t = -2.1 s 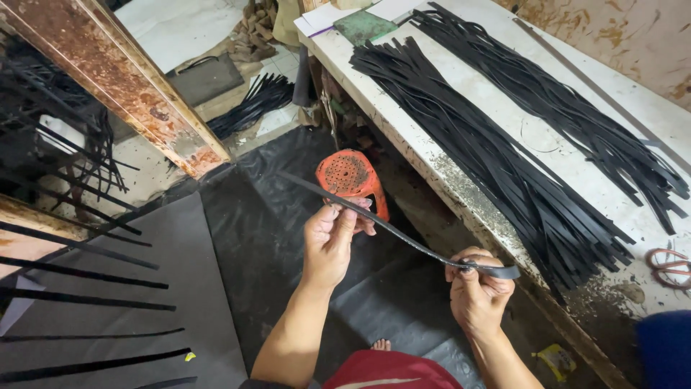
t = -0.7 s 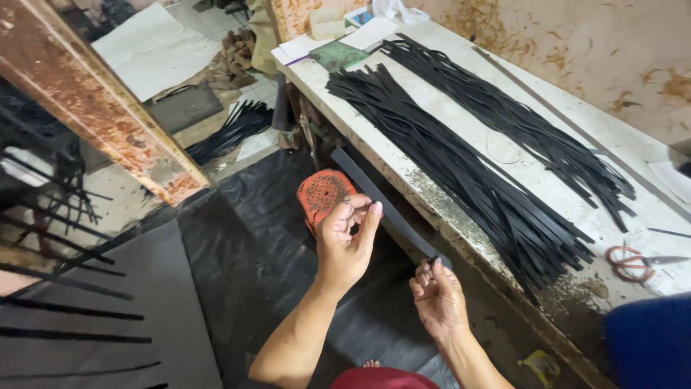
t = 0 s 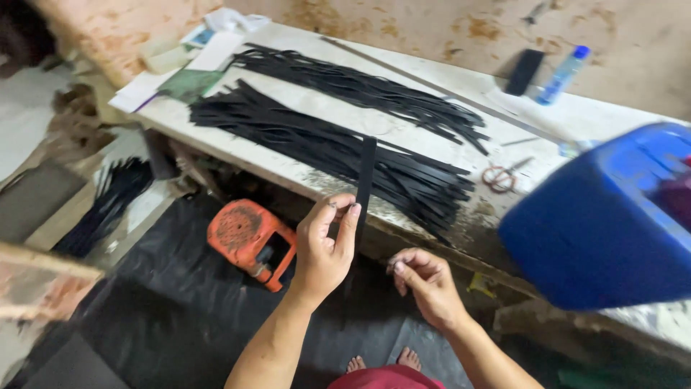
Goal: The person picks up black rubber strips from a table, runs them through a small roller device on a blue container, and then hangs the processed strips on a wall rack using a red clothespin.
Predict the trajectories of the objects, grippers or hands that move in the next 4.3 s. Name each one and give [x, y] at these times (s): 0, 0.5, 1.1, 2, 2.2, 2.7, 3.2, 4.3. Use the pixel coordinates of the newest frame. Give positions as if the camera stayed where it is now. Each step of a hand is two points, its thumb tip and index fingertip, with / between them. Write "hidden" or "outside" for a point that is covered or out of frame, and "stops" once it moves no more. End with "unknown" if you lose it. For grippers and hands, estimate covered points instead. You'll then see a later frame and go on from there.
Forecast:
black rubber strip: [363, 200] [493, 203] [633, 231] outside outside outside outside outside
left hand: [353, 209]/[356, 203] [475, 217]/[476, 216] [605, 242]/[600, 246] outside outside outside outside outside
right hand: [397, 266]/[392, 266] [542, 257]/[542, 255] outside outside outside outside outside outside

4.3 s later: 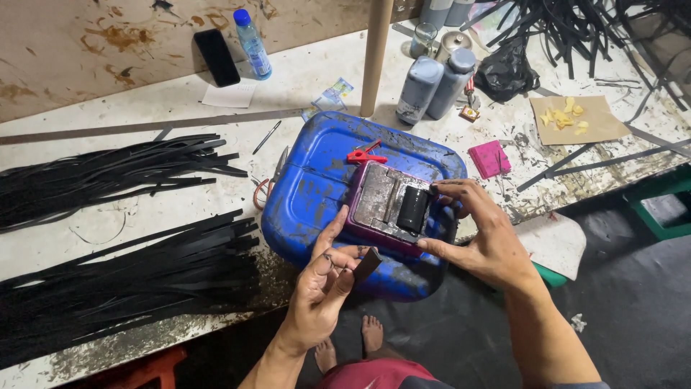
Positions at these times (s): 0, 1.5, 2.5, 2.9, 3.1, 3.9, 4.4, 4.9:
black rubber strip: [364, 268] [369, 265] [367, 260] [363, 287] [345, 297] outside outside outside
left hand: [351, 273]/[358, 277] [356, 275]/[362, 276] [355, 271]/[361, 268] [346, 304]/[350, 303] [324, 322]/[330, 323] outside outside outside
right hand: [420, 245]/[433, 191] [422, 247]/[431, 190] [424, 246]/[432, 188] [439, 229]/[443, 192] [450, 224]/[457, 200] [300, 372]/[291, 358] outside outside

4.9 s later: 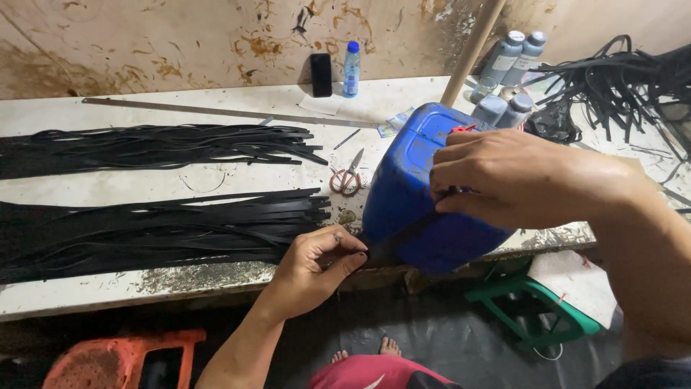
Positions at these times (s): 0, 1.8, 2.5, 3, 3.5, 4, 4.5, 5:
black rubber strip: [387, 244] outside [428, 104] [450, 136] [451, 125] [448, 129] [464, 141] [480, 158]
right hand: [438, 211]/[449, 208] [515, 71]/[522, 62] [502, 144]/[500, 147] [500, 148]/[499, 151] [495, 148]/[492, 152] [493, 152]/[492, 154] [508, 165]/[515, 169] [529, 182]/[535, 182]

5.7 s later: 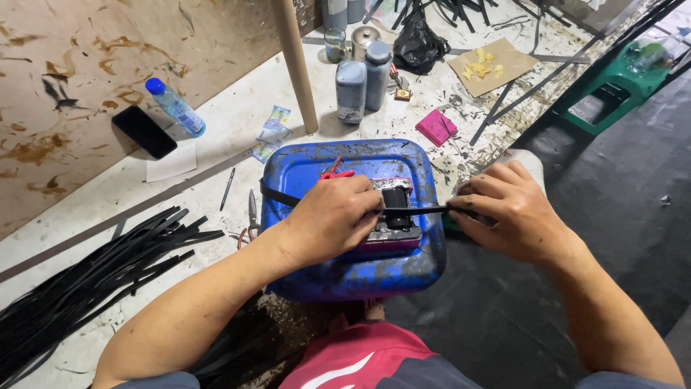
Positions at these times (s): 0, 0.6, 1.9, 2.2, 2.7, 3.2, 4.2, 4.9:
right hand: [447, 210]/[450, 206] [422, 211]/[430, 212] [442, 212]/[448, 213] [410, 211]/[414, 211] [414, 210]/[416, 211] [416, 209]/[420, 211] stops

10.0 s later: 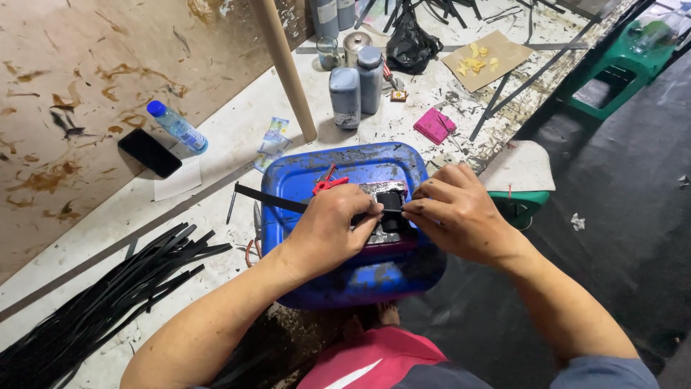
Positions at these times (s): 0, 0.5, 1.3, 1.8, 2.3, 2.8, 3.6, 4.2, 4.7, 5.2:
thin dark stick: [449, 132] [449, 132] [449, 132] [449, 132] [449, 132] [449, 132] [450, 127] [458, 102] [425, 158] [425, 163]
right hand: [407, 209]/[412, 212] [408, 211]/[415, 214] [427, 212]/[431, 213] [407, 211]/[414, 215] [439, 161]/[436, 161] [456, 150]/[461, 143] [461, 146]/[462, 151] [468, 130]/[467, 128] [481, 168]/[466, 172] [482, 173]/[465, 175]

